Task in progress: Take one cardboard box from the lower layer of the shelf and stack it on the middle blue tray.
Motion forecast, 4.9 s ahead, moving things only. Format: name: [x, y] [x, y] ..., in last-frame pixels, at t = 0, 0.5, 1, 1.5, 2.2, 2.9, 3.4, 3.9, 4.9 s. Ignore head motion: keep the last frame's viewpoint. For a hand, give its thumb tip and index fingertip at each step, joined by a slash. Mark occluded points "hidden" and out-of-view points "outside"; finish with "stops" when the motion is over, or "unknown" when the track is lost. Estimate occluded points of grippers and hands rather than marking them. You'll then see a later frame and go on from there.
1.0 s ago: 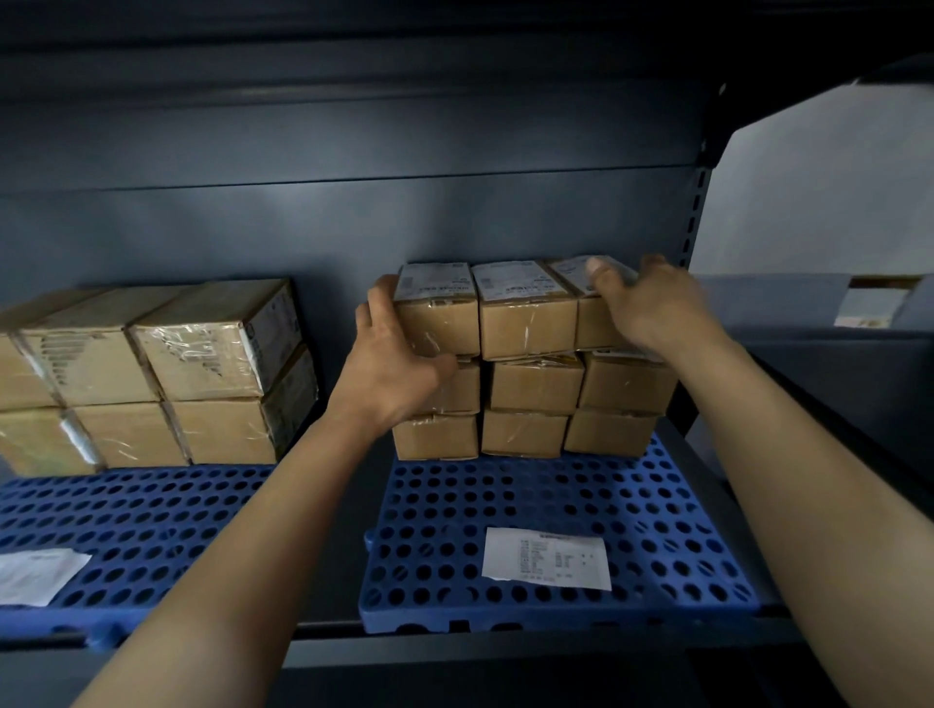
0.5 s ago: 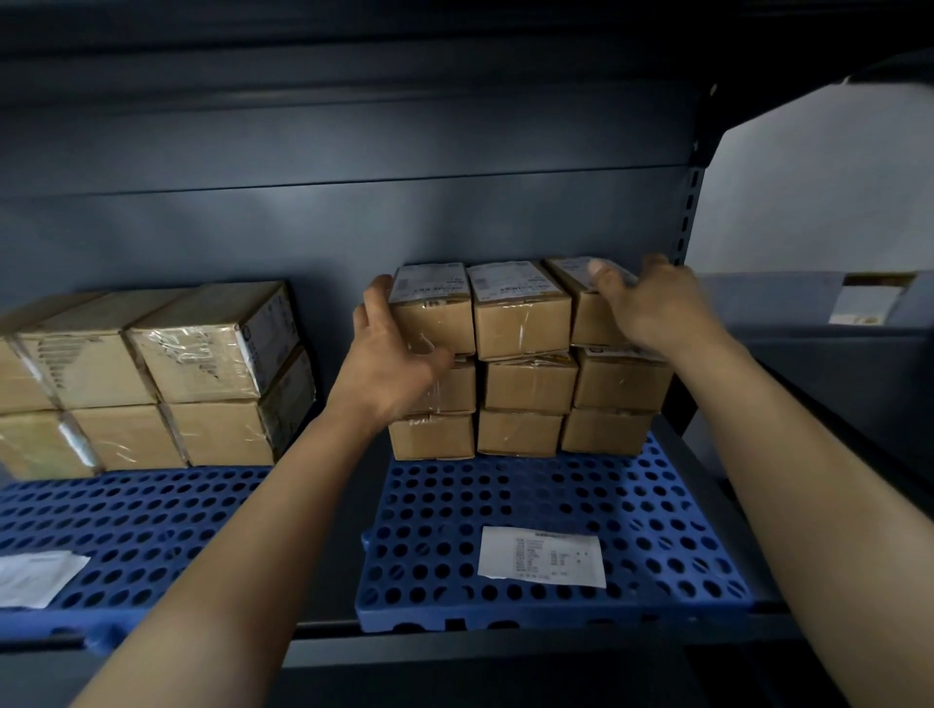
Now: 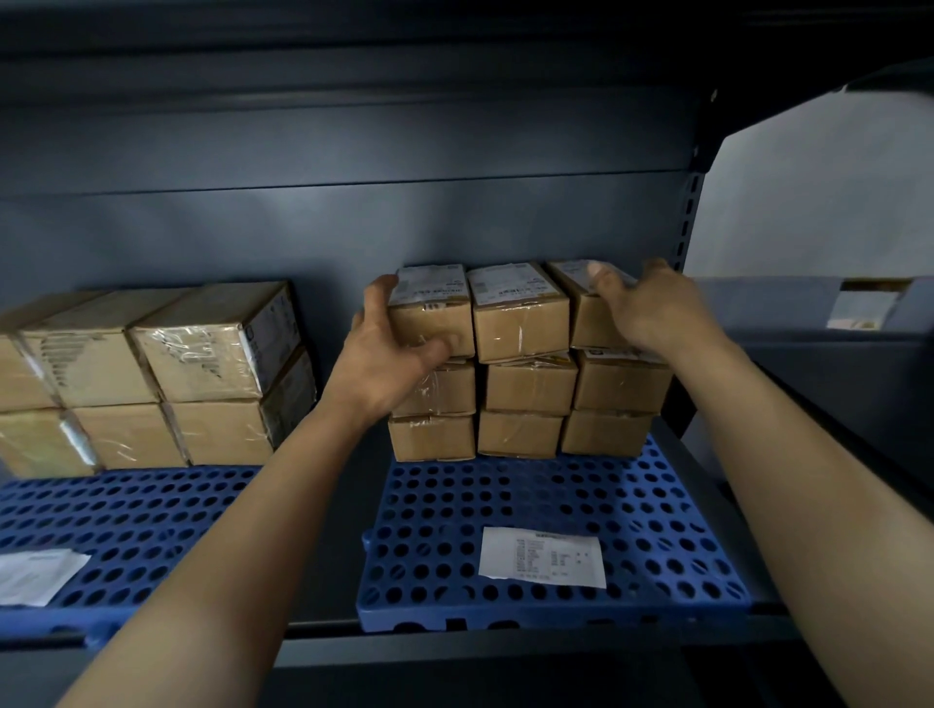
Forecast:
left hand: [455, 331]/[400, 269] [426, 302]/[403, 279] [429, 299]/[386, 273] [415, 296]/[372, 275] [418, 287]/[396, 279] [421, 296]/[387, 283] [418, 294]/[390, 285] [418, 296]/[395, 291] [406, 286]/[365, 266]
right hand: [595, 257]/[643, 265] [606, 268]/[639, 278] [603, 254]/[639, 265] [592, 250]/[633, 261] [617, 248]/[628, 284] [616, 253]/[637, 279] [623, 249]/[645, 273] [622, 246]/[628, 285] [592, 238]/[628, 257]

